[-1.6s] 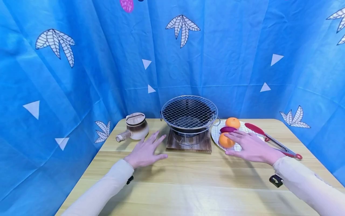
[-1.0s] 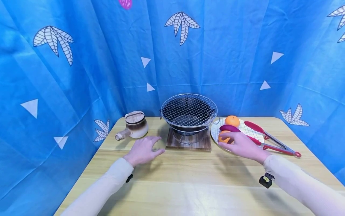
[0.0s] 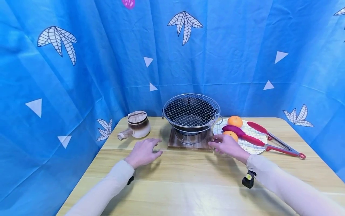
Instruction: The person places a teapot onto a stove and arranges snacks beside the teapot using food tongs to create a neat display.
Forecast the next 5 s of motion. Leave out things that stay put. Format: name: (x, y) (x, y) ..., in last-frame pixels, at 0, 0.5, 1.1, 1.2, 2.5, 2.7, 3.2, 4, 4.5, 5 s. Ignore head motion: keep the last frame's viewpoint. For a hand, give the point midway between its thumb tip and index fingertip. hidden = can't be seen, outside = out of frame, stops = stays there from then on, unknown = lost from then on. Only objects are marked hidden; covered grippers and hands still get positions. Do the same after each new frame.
left hand: (160, 146) (159, 147) (159, 147) (159, 147) (144, 133) (143, 131) (135, 126) (126, 126) (125, 128) (124, 132)

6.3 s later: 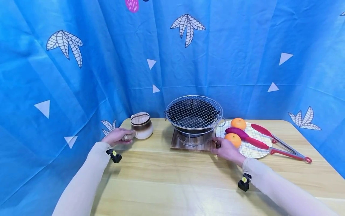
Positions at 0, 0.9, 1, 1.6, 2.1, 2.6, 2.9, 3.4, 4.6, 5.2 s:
brown and cream ceramic teapot with side handle: (141, 127) (142, 127) (142, 127) (142, 127) (141, 127) (141, 127) (142, 127) (142, 127) (144, 122) (143, 117)
left hand: (130, 133) (130, 132) (129, 132) (129, 132) (129, 132) (129, 132) (129, 133) (130, 132) (131, 128) (128, 123)

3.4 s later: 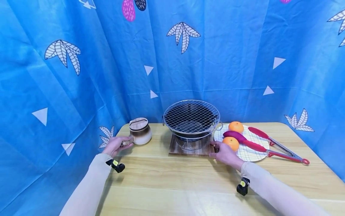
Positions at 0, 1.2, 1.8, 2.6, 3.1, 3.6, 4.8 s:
brown and cream ceramic teapot with side handle: (140, 132) (142, 127) (140, 122) (141, 115) (141, 112) (142, 108) (156, 99)
left hand: (128, 138) (129, 133) (126, 128) (126, 122) (126, 118) (127, 114) (141, 103)

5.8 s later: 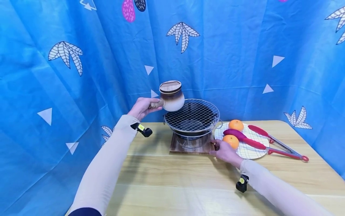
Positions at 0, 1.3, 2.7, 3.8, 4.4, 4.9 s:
brown and cream ceramic teapot with side handle: (172, 97) (184, 97) stops
left hand: (157, 99) (171, 99) (172, 99) (166, 98) (155, 102) (149, 110)

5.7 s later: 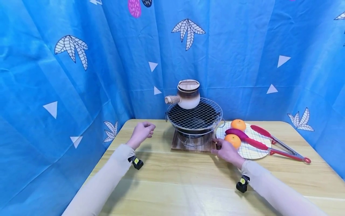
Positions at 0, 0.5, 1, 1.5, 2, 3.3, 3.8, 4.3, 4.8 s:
left hand: (152, 126) (156, 136) (161, 142) (166, 144) (170, 144) stops
right hand: (211, 146) (210, 146) (210, 146) (210, 145) (210, 145) (213, 145) (226, 142) (243, 141) (258, 143)

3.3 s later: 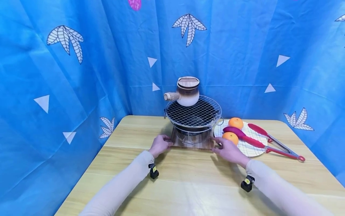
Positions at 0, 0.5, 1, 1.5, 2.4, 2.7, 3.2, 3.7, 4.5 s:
right hand: (211, 143) (224, 140) (241, 139) (256, 142) (268, 147) (268, 148) (269, 149) (270, 148) (277, 141)

